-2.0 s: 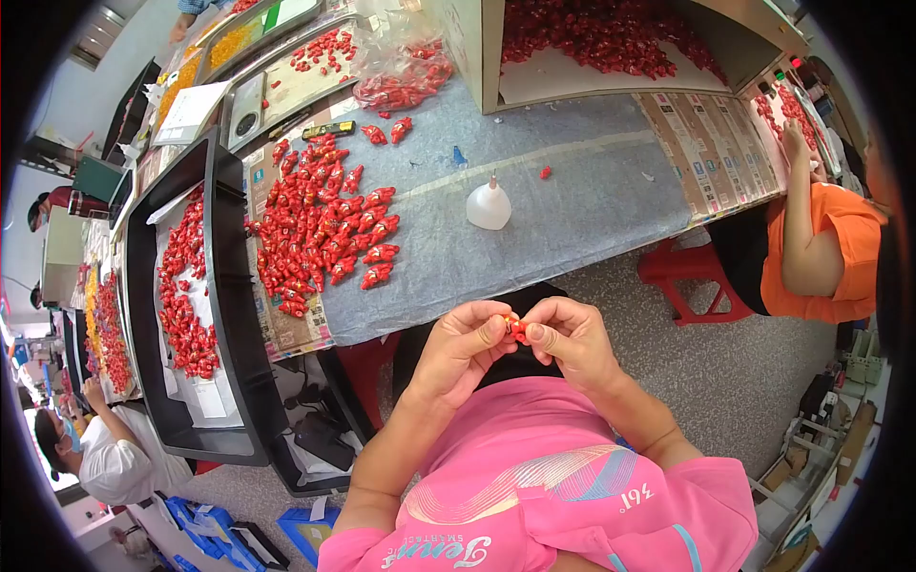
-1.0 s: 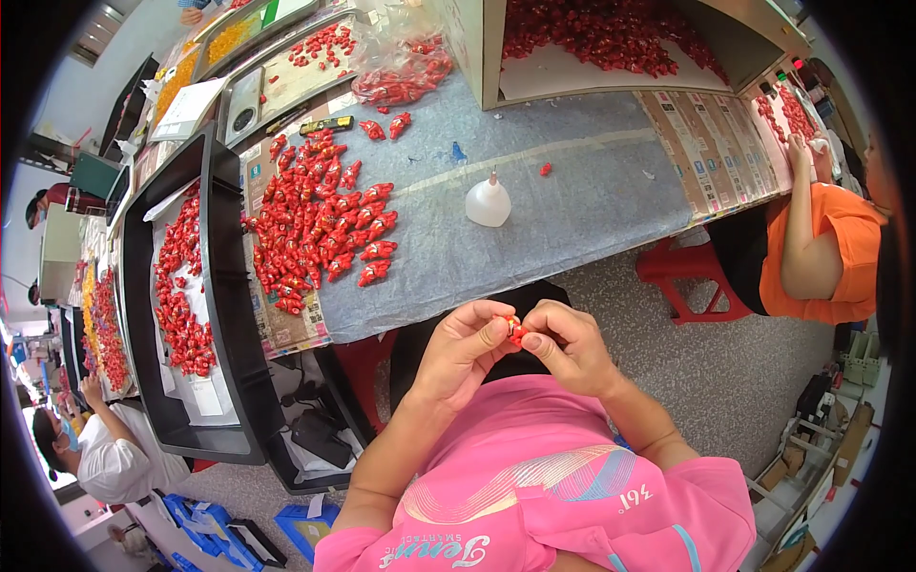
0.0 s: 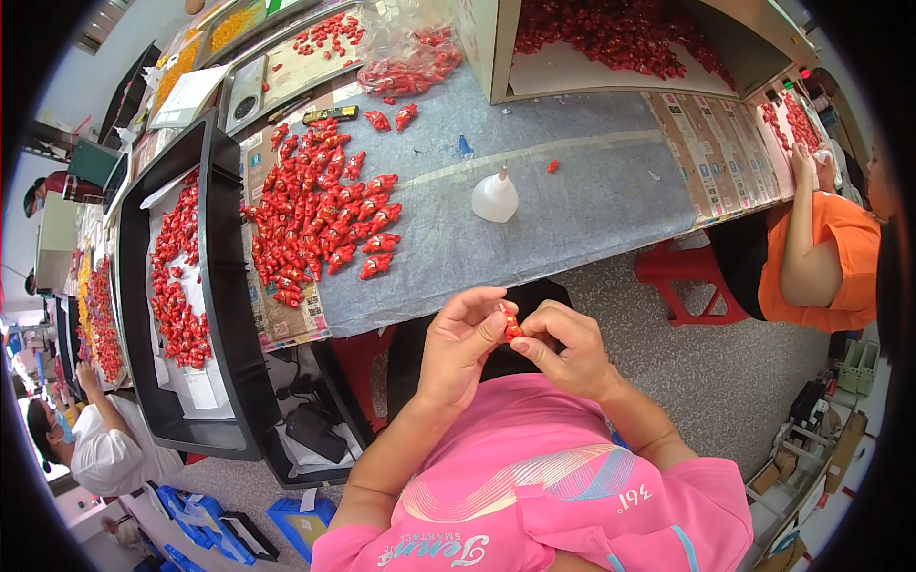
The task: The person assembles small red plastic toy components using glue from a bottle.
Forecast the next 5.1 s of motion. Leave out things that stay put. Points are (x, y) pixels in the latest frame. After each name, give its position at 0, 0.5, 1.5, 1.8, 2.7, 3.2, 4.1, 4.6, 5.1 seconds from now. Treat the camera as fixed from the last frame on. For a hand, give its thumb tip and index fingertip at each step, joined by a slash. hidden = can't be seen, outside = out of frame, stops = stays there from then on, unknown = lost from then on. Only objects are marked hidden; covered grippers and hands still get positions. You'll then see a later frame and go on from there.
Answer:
left hand: (499, 314)/(506, 302) (503, 330)/(508, 308) (508, 342)/(504, 308) (509, 340)/(505, 321) (505, 341)/(507, 324) (503, 342)/(508, 322) (506, 344)/(504, 313) (503, 346)/(500, 321) (505, 334)/(505, 293)
right hand: (518, 344)/(527, 335) (510, 348)/(524, 334) (522, 332)/(523, 312) (522, 336)/(529, 320) (518, 339)/(520, 328) (519, 337)/(521, 323) (519, 333)/(516, 316) (520, 329)/(512, 319) (518, 310)/(508, 298)

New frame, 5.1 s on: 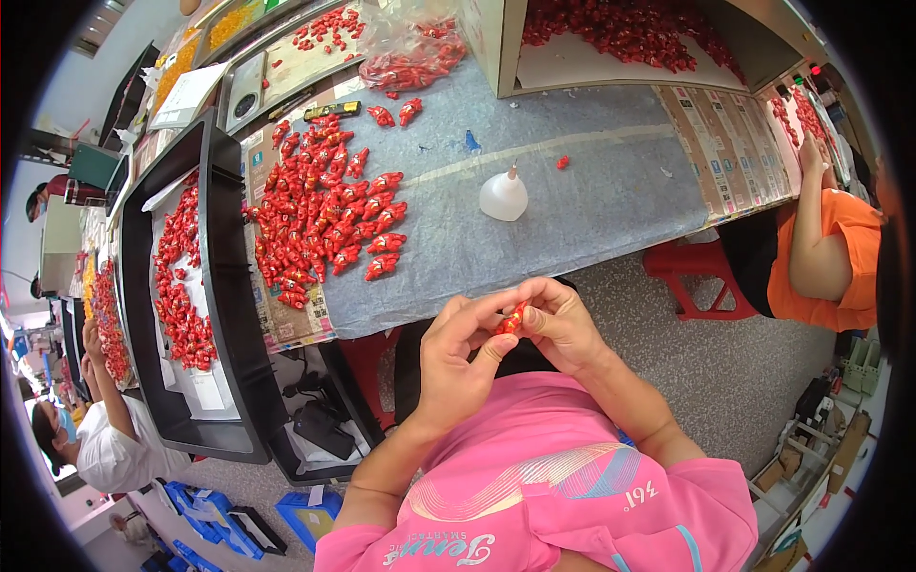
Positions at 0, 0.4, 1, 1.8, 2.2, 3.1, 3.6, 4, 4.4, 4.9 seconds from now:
small red plastic toy figure: (511, 322) (512, 315) (468, 292) (462, 280) (463, 282) (463, 282) (463, 285) (463, 290) (469, 299) (488, 309)
translucent white glue bottle: (504, 196) (504, 196) (504, 196) (571, 267) (563, 271) (557, 270) (559, 270) (558, 218) (512, 177) (510, 177)
left hand: (514, 335)/(514, 293) (520, 328)/(526, 289) (479, 305)/(478, 270) (467, 292)/(470, 260) (468, 294)/(472, 262) (469, 296)/(473, 262) (472, 296)/(473, 263) (480, 308)/(468, 266) (453, 294)/(471, 271) (474, 303)/(483, 292)
right hand: (527, 310)/(517, 297) (527, 302)/(518, 294) (508, 213)/(535, 156) (557, 294)/(579, 239) (543, 298)/(564, 251) (536, 294)/(554, 250) (539, 292)/(556, 249) (540, 231)/(553, 197) (508, 194)/(520, 160) (510, 322)/(510, 300)

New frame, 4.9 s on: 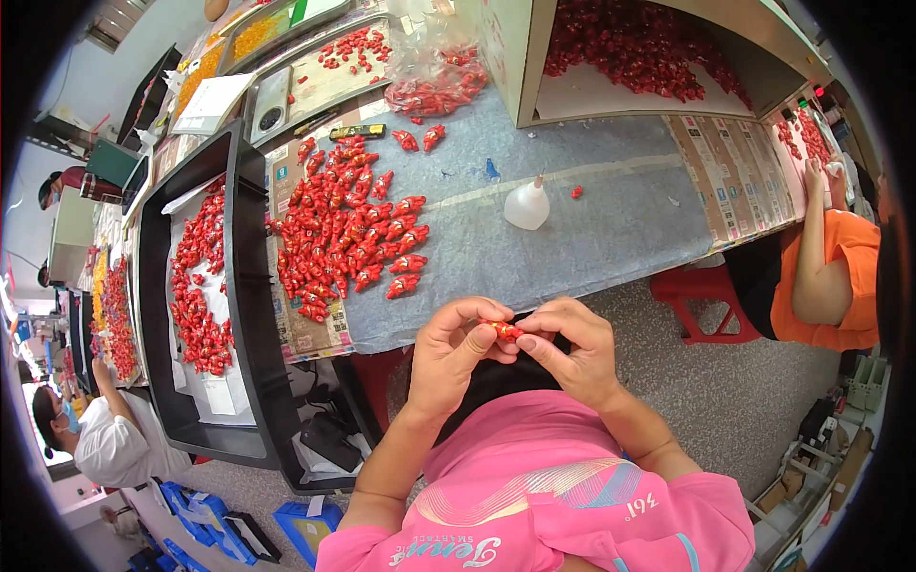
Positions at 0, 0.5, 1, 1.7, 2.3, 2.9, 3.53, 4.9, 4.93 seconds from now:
small red plastic toy figure: (502, 330) (508, 331) (513, 323) stops
left hand: (491, 325)/(498, 315) (501, 337)/(500, 321) (504, 327)/(504, 312) (504, 324)/(506, 310) (505, 324)/(505, 309) stops
right hand: (523, 343)/(524, 322) (527, 339)/(526, 325) (524, 327)/(530, 318) stops

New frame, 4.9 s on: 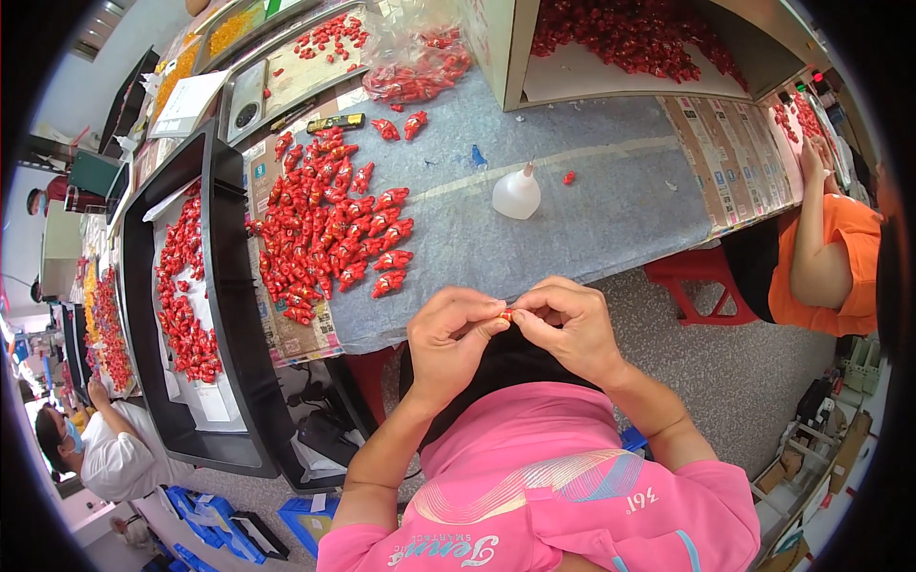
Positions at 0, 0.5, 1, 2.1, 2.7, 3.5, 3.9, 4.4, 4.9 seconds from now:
small red plastic toy figure: (507, 313) (506, 314) (506, 314) (508, 328) (512, 336) stops
left hand: (504, 320)/(501, 308) (503, 319)/(501, 309) (503, 322)/(500, 309) (499, 335)/(502, 312) (502, 344)/(503, 320) (508, 350)/(507, 333) (505, 337)/(502, 317) (501, 333)/(505, 316) (502, 336)/(508, 324)
right hand: (519, 315)/(520, 310) (519, 315)/(520, 310) (519, 315)/(519, 310) (530, 333)/(522, 318) (532, 342)/(528, 326) (529, 340)/(529, 335) (529, 336)/(525, 329) (537, 344)/(526, 324) (534, 352)/(531, 332)

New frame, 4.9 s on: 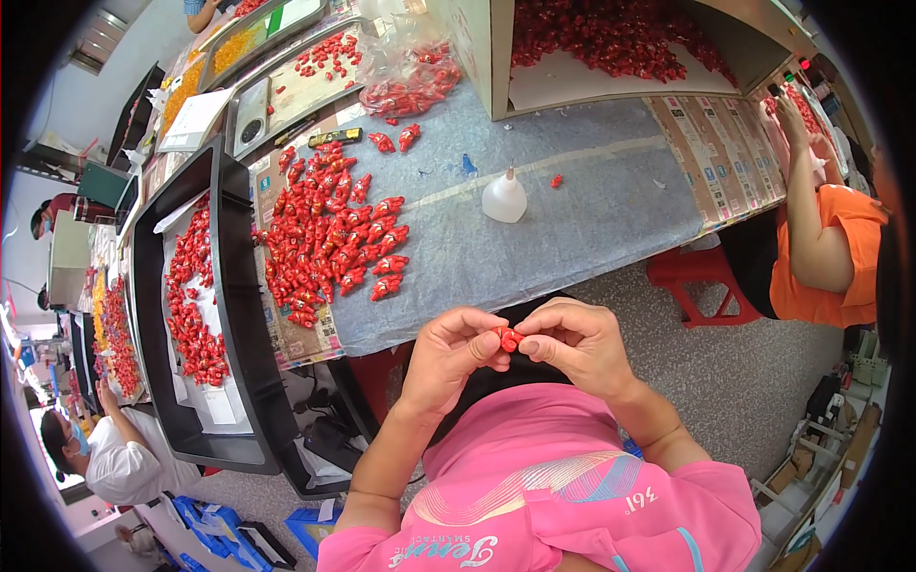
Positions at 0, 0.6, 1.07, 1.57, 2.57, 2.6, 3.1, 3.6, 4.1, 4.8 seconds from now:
small red plastic toy figure: (508, 339) (515, 347) (523, 350) (521, 352) (519, 352) (519, 352) (520, 352) (518, 359) (526, 364) (527, 361)
left hand: (494, 335)/(501, 324) (505, 353)/(502, 341) (516, 357)/(514, 344) (505, 348)/(524, 347) (511, 355)/(509, 340) (511, 355)/(510, 340) (515, 361)/(509, 343) (515, 366)/(513, 346) (522, 367)/(519, 356) (525, 361)/(522, 355)
right hand: (526, 349)/(523, 330) (532, 346)/(525, 334) (536, 348)/(531, 339) (534, 351)/(530, 344) (537, 357)/(532, 342) (537, 357)/(532, 342) (537, 353)/(533, 342) (537, 362)/(536, 350) (539, 364)/(544, 359) (540, 358)/(545, 354)

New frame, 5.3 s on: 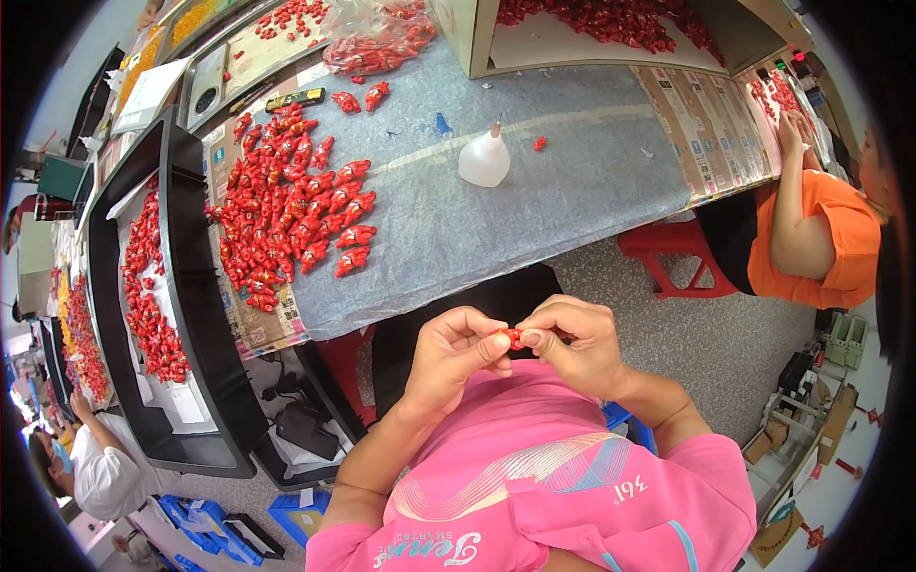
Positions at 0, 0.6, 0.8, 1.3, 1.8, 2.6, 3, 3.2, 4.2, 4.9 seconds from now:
small red plastic toy figure: (512, 339) (513, 335) (512, 334) (512, 336) (503, 317) (488, 281) (500, 286) (508, 295) (506, 307) (507, 309)
left hand: (502, 336)/(500, 332) (499, 334)/(502, 326) (501, 334)/(502, 323) (504, 339)/(499, 318) (495, 335)/(506, 324) (479, 285)/(479, 264) (490, 283)/(494, 267) (490, 284)/(499, 272) (510, 325)/(502, 300) (505, 319)/(493, 300)
right hand: (525, 335)/(526, 332) (526, 333)/(526, 329) (528, 333)/(525, 328) (538, 339)/(531, 327) (539, 352)/(534, 343) (521, 292)/(516, 287) (522, 301)/(524, 303) (530, 303)/(527, 306) (534, 326)/(539, 311) (535, 320)/(536, 306)

